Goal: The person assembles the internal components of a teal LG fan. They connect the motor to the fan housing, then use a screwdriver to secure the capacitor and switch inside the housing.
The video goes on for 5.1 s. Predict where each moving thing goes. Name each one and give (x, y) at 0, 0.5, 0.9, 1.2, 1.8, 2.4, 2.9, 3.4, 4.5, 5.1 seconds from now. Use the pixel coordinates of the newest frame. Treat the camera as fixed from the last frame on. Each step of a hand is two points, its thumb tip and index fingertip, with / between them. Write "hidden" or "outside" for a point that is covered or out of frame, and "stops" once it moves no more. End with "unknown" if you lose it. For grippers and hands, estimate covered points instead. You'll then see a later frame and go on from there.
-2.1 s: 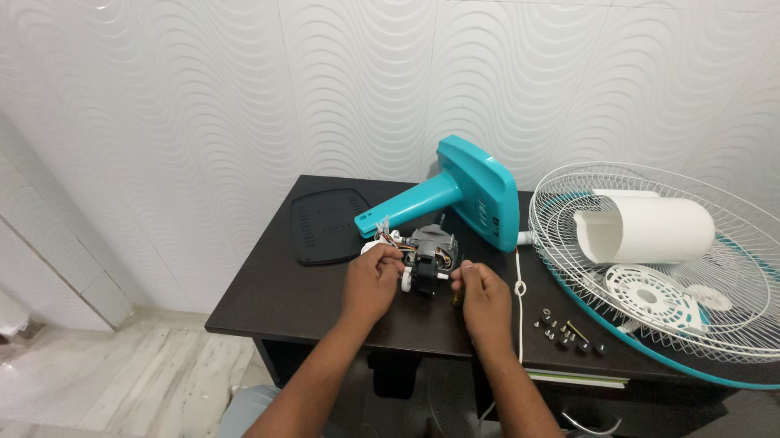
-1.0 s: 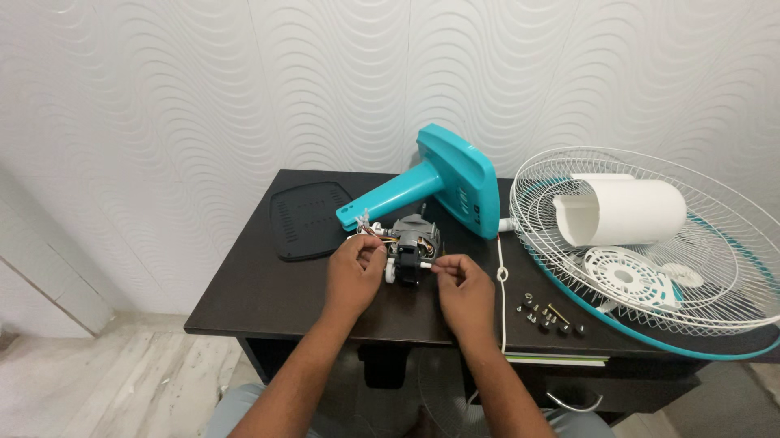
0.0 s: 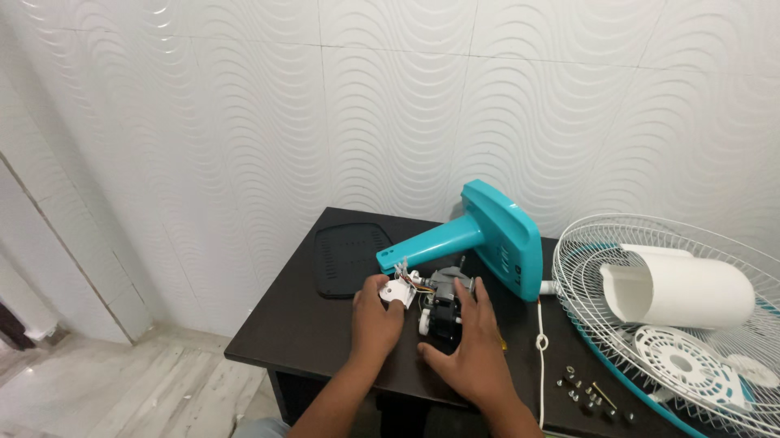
teal fan base housing: (483, 236) (483, 236) (483, 236) (483, 236) (486, 245) (473, 249) (458, 236) (460, 221) (395, 219) (344, 219)
fan motor with white bracket: (444, 307) (442, 304) (454, 298) (455, 299) (445, 309) (443, 321) (445, 346) (463, 369) (538, 385) (515, 362)
left hand: (395, 302)/(384, 279) (398, 310)/(387, 276) (398, 297)/(387, 268) (373, 280)/(360, 270) (354, 261)/(374, 264) (382, 229)/(406, 282) (401, 263)/(408, 284) (396, 266)/(408, 287) (392, 256)/(415, 266) (401, 265)/(403, 255)
right hand: (423, 349)/(460, 275) (416, 339)/(454, 278) (427, 321)/(469, 280) (430, 322)/(468, 281) (423, 345)/(457, 286) (437, 361)/(456, 291) (437, 395)/(458, 316) (458, 437)/(475, 329) (516, 420)/(573, 356) (466, 400)/(545, 344)

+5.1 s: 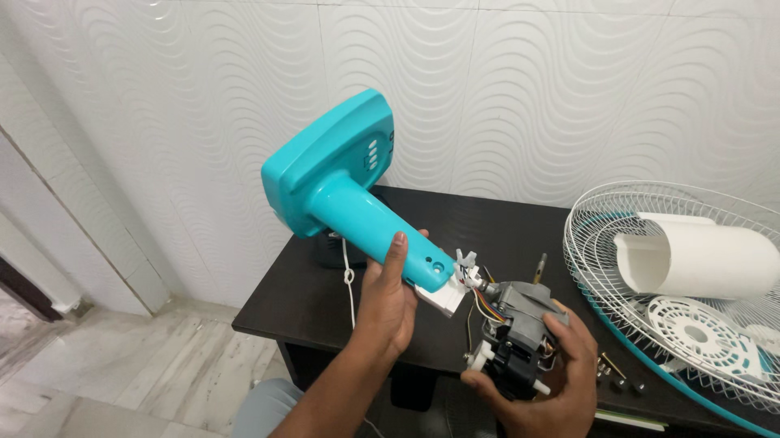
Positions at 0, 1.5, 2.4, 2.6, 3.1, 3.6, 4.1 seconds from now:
teal fan base housing: (341, 192) (309, 226) (314, 229) (315, 227) (312, 225) (309, 223) (324, 226)
fan motor with white bracket: (517, 333) (466, 299) (475, 303) (478, 301) (471, 299) (480, 278) (494, 246)
left hand: (399, 237)/(404, 228) (383, 261)/(377, 255) (389, 265)/(387, 260) (391, 266)/(389, 263) (390, 266)/(386, 261) (392, 256)/(394, 252) (419, 240)/(416, 239)
right hand: (466, 371)/(548, 315) (439, 358)/(494, 290) (444, 358)/(501, 291) (448, 356)/(503, 290) (446, 355)/(502, 288) (468, 329)/(503, 270) (495, 275)/(522, 222)

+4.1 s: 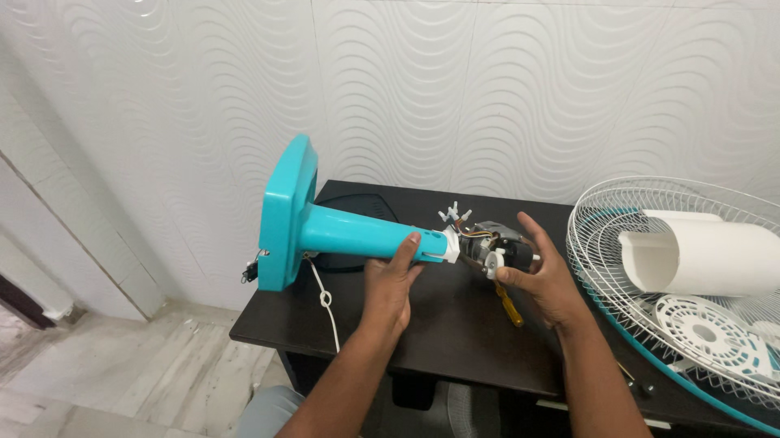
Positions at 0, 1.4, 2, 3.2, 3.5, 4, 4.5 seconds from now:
teal fan base housing: (317, 225) (380, 246) (410, 254) (452, 250) (464, 264) (503, 278) (490, 268)
fan motor with white bracket: (497, 249) (525, 217) stops
yellow-handled screwdriver: (508, 305) (531, 318) (464, 267) (530, 270) (554, 249) (641, 323) (500, 289)
push-button switch block: (250, 270) (250, 270) (250, 270) (365, 303) (383, 315) (436, 297) (487, 328)
left hand: (416, 237)/(413, 236) (478, 252)/(474, 253) (482, 307)/(508, 296) (387, 310)/(359, 265) (402, 331)/(374, 276) (437, 316)/(425, 259) (465, 361)/(479, 305)
right hand: (495, 273)/(521, 217) (528, 335)/(536, 307) (410, 295)/(456, 273) (488, 303)/(506, 274) (516, 309)/(524, 286) (551, 317)/(596, 293) (460, 341)/(480, 288)

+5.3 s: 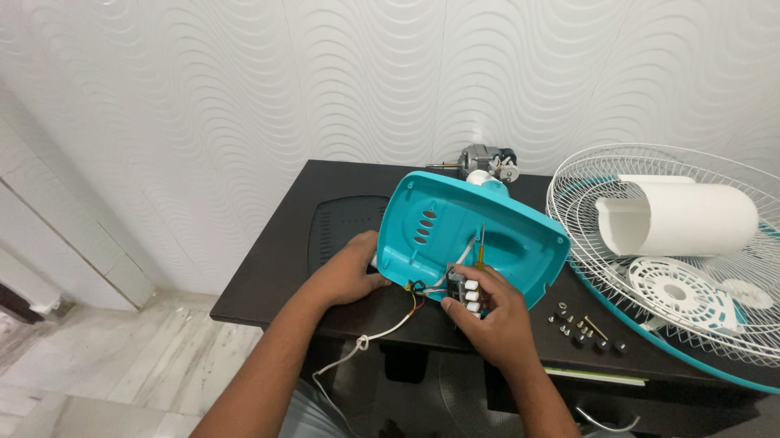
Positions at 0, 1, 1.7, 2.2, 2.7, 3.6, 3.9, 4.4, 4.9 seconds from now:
yellow-handled screwdriver: (480, 253) (531, 259) (521, 261) (528, 263) (521, 252) (539, 250) (537, 257) (554, 261) (567, 285)
push-button switch block: (466, 293) (502, 278) (501, 296) (503, 319) stops
white cylindrical capacitor: hidden (430, 268) (478, 264) (478, 261) (484, 265) stops
left hand: (390, 282)/(393, 244) (444, 279)/(438, 252) (488, 279)/(477, 251) (481, 275)/(475, 252) (483, 277)/(481, 253) (488, 271)/(479, 243) (488, 275)/(478, 247) (479, 269)/(473, 247) (481, 272)/(474, 247)
right hand: (447, 304)/(454, 272) (488, 285)/(516, 247) (499, 308)/(511, 254) (506, 296)/(509, 258) (488, 274)/(500, 252) (497, 270)/(509, 253) (498, 272)/(509, 258) (527, 276)/(526, 255) (543, 297)/(538, 273)

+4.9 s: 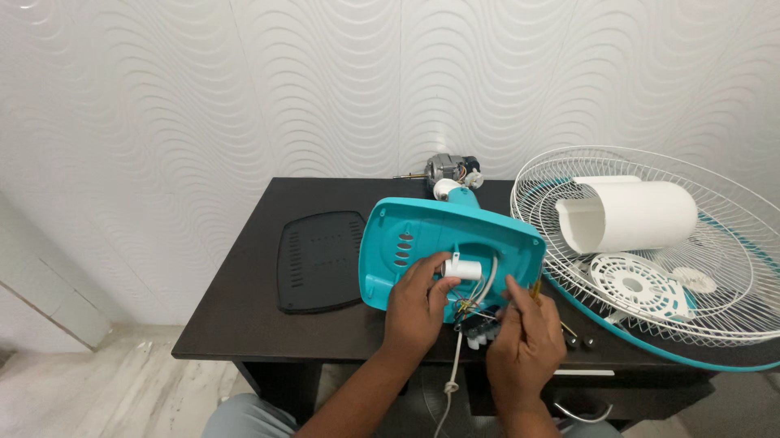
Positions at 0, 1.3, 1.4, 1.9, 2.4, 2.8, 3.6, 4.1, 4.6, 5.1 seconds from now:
yellow-handled screwdriver: (536, 286) (564, 305) (565, 304) (591, 289) (494, 253) (492, 248) (490, 252) (486, 254) stops
white cylindrical capacitor: (462, 269) (457, 262) (459, 262) (457, 263) (456, 264) (446, 264) (447, 268) (444, 271) (442, 265) (447, 258)
small metal screw: hidden hidden (541, 330) (555, 309) (457, 276) (456, 263) (452, 268) (451, 266) (453, 260) (454, 253)
left hand: (455, 279)/(447, 254) (453, 275)/(443, 247) (453, 274)/(444, 248) (453, 275)/(444, 249) (450, 276)/(442, 250) (451, 277)/(442, 251) (446, 280)/(445, 253) (446, 282)/(445, 257) (444, 279)/(442, 247) (432, 245)/(436, 219)
right hand: (515, 299)/(509, 276) (544, 341)/(550, 330) (542, 340)/(550, 329) (554, 314)/(559, 309) (464, 281)/(465, 268) (461, 267)/(464, 253) (458, 274)/(459, 266) (452, 272)/(455, 262) (454, 269)/(457, 260) (454, 264)/(458, 259)

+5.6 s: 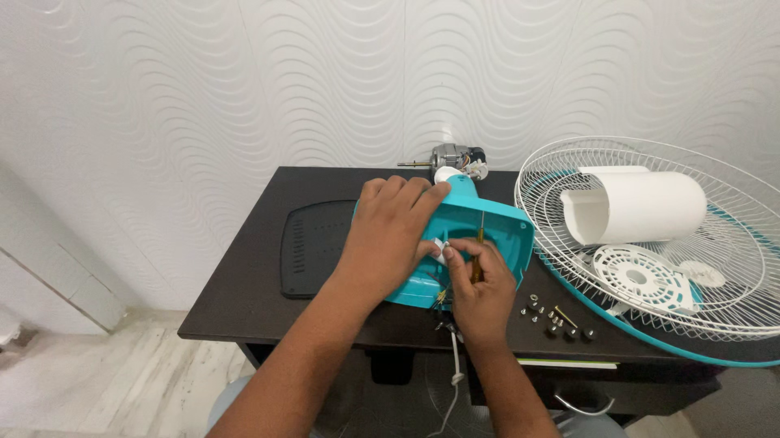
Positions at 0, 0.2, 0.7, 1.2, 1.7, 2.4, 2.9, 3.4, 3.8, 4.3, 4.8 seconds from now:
yellow-handled screwdriver: (479, 247) (481, 247) (478, 247) (479, 248) (482, 263) (461, 286) (458, 277) (463, 278) (460, 280) (461, 282) (453, 270)
right hand: (448, 251)/(451, 245) (450, 250)/(452, 245) (449, 249)/(451, 243) (447, 250)/(449, 245) (475, 285)/(486, 248) (454, 298)/(467, 277) (457, 290)/(468, 286) (461, 286)/(468, 277) (459, 289)/(473, 276) (453, 286)/(466, 271) (456, 289)/(453, 282)

